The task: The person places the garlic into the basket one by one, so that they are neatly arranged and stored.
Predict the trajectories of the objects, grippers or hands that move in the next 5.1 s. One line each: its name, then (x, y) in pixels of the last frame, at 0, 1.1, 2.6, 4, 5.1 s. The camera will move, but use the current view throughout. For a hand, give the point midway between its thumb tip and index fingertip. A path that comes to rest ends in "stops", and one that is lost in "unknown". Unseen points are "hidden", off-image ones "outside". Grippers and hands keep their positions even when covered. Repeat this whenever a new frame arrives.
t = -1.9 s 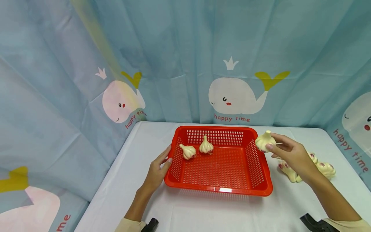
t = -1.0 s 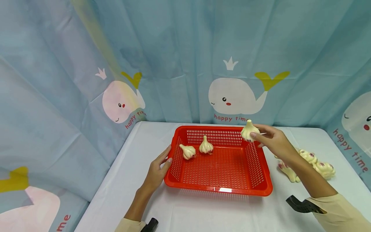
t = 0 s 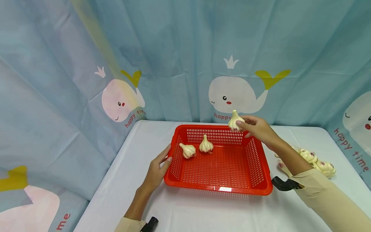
garlic bulb: (236, 122) (223, 130) (218, 146) (216, 149) (216, 149)
right hand: (235, 120) (221, 128) (216, 146) (219, 139) (249, 139)

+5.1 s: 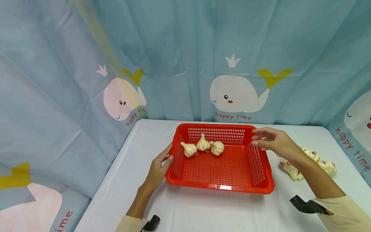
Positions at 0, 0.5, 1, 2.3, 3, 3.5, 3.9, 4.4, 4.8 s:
garlic bulb: (328, 168) (328, 168) (328, 168) (328, 168) (326, 168) (327, 168) (330, 167) (330, 162) (327, 158)
right hand: (251, 138) (271, 145) (294, 152) (337, 162) (331, 166) (331, 166) (330, 160) (334, 161) (332, 154)

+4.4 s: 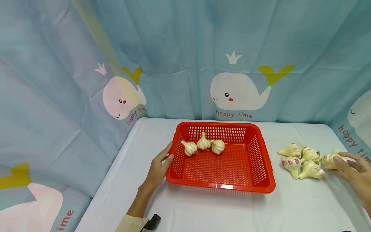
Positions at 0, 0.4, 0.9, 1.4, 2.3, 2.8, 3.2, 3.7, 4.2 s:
garlic bulb: (333, 161) (330, 157) (325, 154) (310, 147) (290, 142) (281, 137) (276, 135) (270, 133) (265, 131)
right hand: (336, 159) (335, 153) (324, 152) (309, 147) (291, 142) (282, 138) (277, 136) (271, 134) (266, 132)

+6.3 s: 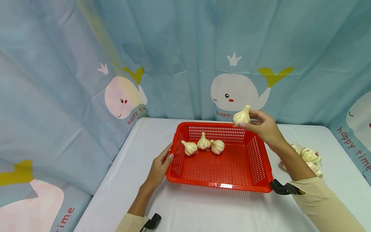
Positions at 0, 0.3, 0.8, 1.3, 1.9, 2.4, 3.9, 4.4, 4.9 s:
garlic bulb: (242, 117) (237, 119) (232, 124) (231, 128) (230, 134) (231, 139) (233, 145) stops
right hand: (240, 118) (235, 119) (230, 124) (229, 129) (229, 135) (230, 139) (233, 138) (237, 134) (244, 133)

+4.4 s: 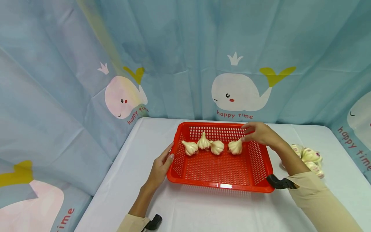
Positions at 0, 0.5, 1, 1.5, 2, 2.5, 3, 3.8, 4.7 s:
garlic bulb: (315, 169) (315, 169) (315, 169) (315, 169) (315, 169) (315, 169) (315, 169) (317, 171) (327, 177)
right hand: (238, 134) (245, 133) (259, 139) (274, 146) (293, 153) (309, 159) (317, 163) (318, 167) (324, 175)

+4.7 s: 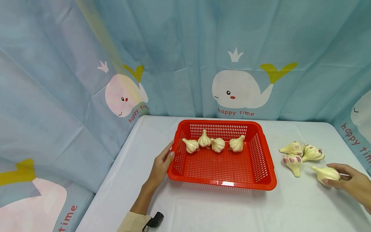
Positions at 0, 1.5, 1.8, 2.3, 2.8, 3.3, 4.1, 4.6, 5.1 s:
garlic bulb: (328, 175) (308, 152) (299, 147) (289, 138) (276, 132) (265, 124) (247, 120) (236, 121) (224, 126)
right hand: (326, 172) (310, 150) (301, 145) (293, 136) (279, 129) (267, 121) (247, 118) (236, 119) (223, 125)

